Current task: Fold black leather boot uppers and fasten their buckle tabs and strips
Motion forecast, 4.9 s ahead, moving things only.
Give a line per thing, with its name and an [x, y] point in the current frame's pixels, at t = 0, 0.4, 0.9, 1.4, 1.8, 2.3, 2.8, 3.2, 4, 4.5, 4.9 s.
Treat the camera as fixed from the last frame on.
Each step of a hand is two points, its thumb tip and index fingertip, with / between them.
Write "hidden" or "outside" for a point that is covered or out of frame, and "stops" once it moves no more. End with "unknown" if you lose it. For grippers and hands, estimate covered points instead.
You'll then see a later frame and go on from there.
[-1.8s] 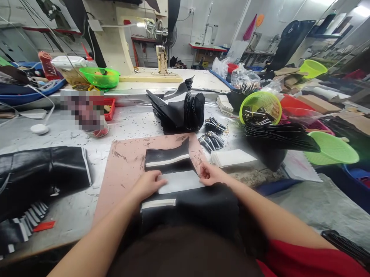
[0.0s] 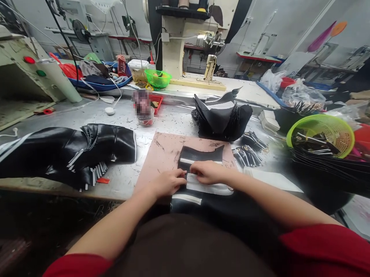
black leather boot upper with buckle: [208, 194] [210, 196] [214, 195] [207, 196] [207, 186] [226, 92] [223, 110] stops
white reinforcement strip: [208, 185] [207, 184] [208, 190] [207, 193] [204, 185] [223, 75] [219, 104] stops
glossy black boot shaft panel: [81, 146] [81, 146] [81, 146] [81, 146] [81, 146] [81, 146] [79, 146] [94, 153] [193, 207] [198, 214] [197, 215]
left hand: [179, 182]/[186, 186] [178, 182]/[185, 186] [215, 199]/[226, 190] [214, 204]/[226, 192] [206, 198]/[214, 187] [107, 185]/[116, 175] [86, 166]/[82, 154] [126, 167]/[128, 166] [184, 193]/[185, 188] [178, 183]/[178, 185] [179, 186]/[183, 189]
right hand: [198, 178]/[192, 177] [223, 181]/[226, 182] [263, 223]/[259, 223] [260, 196]/[248, 194] [214, 165]/[214, 166] [237, 57]/[229, 73] unknown

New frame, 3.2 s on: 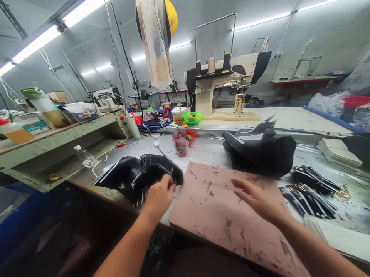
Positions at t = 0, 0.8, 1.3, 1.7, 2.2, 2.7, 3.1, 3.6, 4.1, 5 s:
glossy black boot shaft panel: [155, 172] [233, 244] [237, 251] [236, 251] [238, 248] [242, 243] [259, 239] [252, 230] [255, 242] [255, 242]
black tab with gold buckle: hidden hidden hidden hidden hidden hidden hidden [306, 182] [262, 208] [252, 217]
left hand: [172, 185]/[172, 185] [221, 224]/[222, 220] [215, 212]/[215, 214] [215, 215]/[219, 219] [216, 213]/[219, 217] [208, 211]/[210, 214] [250, 248]/[257, 235] [255, 263]/[263, 253] [253, 212]/[250, 210] [252, 218]/[253, 222]
right hand: [234, 187]/[230, 182] [239, 226]/[240, 225] [220, 214]/[216, 213] [219, 212]/[219, 217] [220, 211]/[220, 216] [299, 244]/[304, 254] outside [304, 180]/[308, 181] [266, 199]/[259, 197] [255, 213]/[251, 216]

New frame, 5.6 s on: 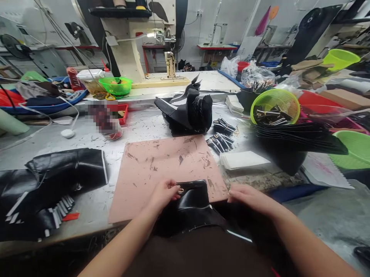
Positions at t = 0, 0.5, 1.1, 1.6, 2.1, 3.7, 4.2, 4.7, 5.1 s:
glossy black boot shaft panel: [188, 209] [195, 198] [193, 194] [193, 196] [193, 196] [186, 210] [176, 216] [172, 216] [166, 220]
black tab with gold buckle: [182, 190] [188, 187] [189, 187] [189, 189] [190, 188] [186, 195] [186, 195] [186, 195] hidden
curved black leather vamp piece: hidden hidden hidden hidden hidden [274, 144] [238, 153] [200, 162] [172, 169]
left hand: [180, 187]/[177, 188] [184, 184]/[181, 190] [186, 183]/[182, 192] [184, 187]/[182, 196] [185, 187]/[181, 195] [167, 197]/[176, 193] [151, 212]/[162, 204] [155, 214]/[162, 205] [157, 215]/[163, 204]
right hand: [227, 190]/[231, 199] [211, 194]/[203, 192] [211, 193]/[202, 191] [212, 193]/[204, 193] [209, 189]/[197, 186] [286, 146]/[295, 158] unknown

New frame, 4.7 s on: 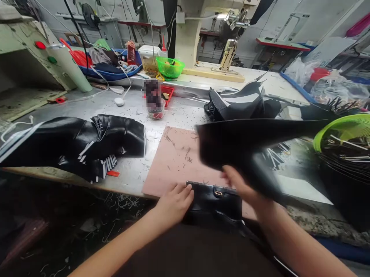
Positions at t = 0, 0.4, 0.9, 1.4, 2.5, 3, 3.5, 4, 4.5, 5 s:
glossy black boot shaft panel: [213, 208] [208, 210] [208, 212] [210, 210] [216, 210] [219, 210] [221, 211] [221, 208] stops
curved black leather vamp piece: [245, 166] [213, 162] [213, 167] [215, 165] [219, 166] [217, 164] stops
left hand: [186, 197]/[193, 191] [188, 199]/[193, 191] [188, 199]/[193, 191] [188, 199]/[194, 194] [206, 198]/[213, 192] [207, 196]/[215, 191] [218, 195]/[221, 193] [222, 196]/[224, 195] [226, 195]/[228, 195] [227, 195]/[229, 194]

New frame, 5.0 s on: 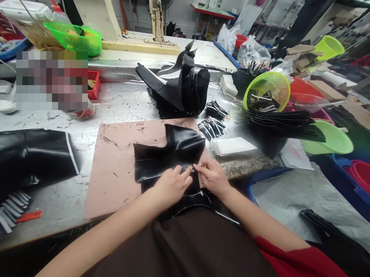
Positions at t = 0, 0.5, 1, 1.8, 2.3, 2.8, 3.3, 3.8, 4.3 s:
glossy black boot shaft panel: [180, 198] [173, 199] [173, 195] [180, 197] [177, 195] [179, 197] [182, 196] stops
curved black leather vamp piece: [170, 154] [170, 154] [177, 151] [169, 153] [164, 145] stops
white reinforcement strip: hidden hidden [221, 148] [225, 141] [170, 168] [175, 169] [174, 170] [172, 170] [175, 176]
left hand: [183, 184]/[186, 182] [139, 195]/[144, 185] [155, 140]/[155, 140] [178, 182]/[171, 164] [155, 170]/[151, 171] [158, 169]/[151, 169] [156, 168]/[159, 165] [148, 179]/[165, 177] [137, 185]/[154, 182]
right hand: [201, 170]/[193, 168] [205, 172]/[195, 168] [227, 148]/[223, 147] [224, 141]/[218, 140] [184, 176]/[181, 163] [195, 171]/[198, 163] [195, 171]/[188, 168] [192, 177]/[180, 173] [163, 171]/[154, 172]

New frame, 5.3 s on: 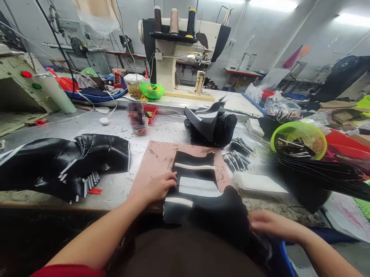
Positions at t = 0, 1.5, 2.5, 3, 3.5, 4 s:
glossy black boot shaft panel: [203, 210] [208, 128] stops
curved black leather vamp piece: [194, 165] [209, 109] stops
white reinforcement strip: [199, 187] [206, 114] stops
glossy black boot shaft panel: [72, 154] [72, 154] [87, 154] [192, 179] [194, 210] [183, 216]
left hand: [169, 185]/[176, 189] [122, 163]/[120, 155] [93, 155]/[96, 158] [199, 231]/[196, 228] [175, 205]/[181, 193] [168, 193]/[163, 194]
right hand: [246, 216]/[251, 222] [234, 128]/[234, 127] [189, 202]/[184, 202] [195, 181]/[191, 185] [217, 188]/[227, 193] [170, 194]/[166, 194]

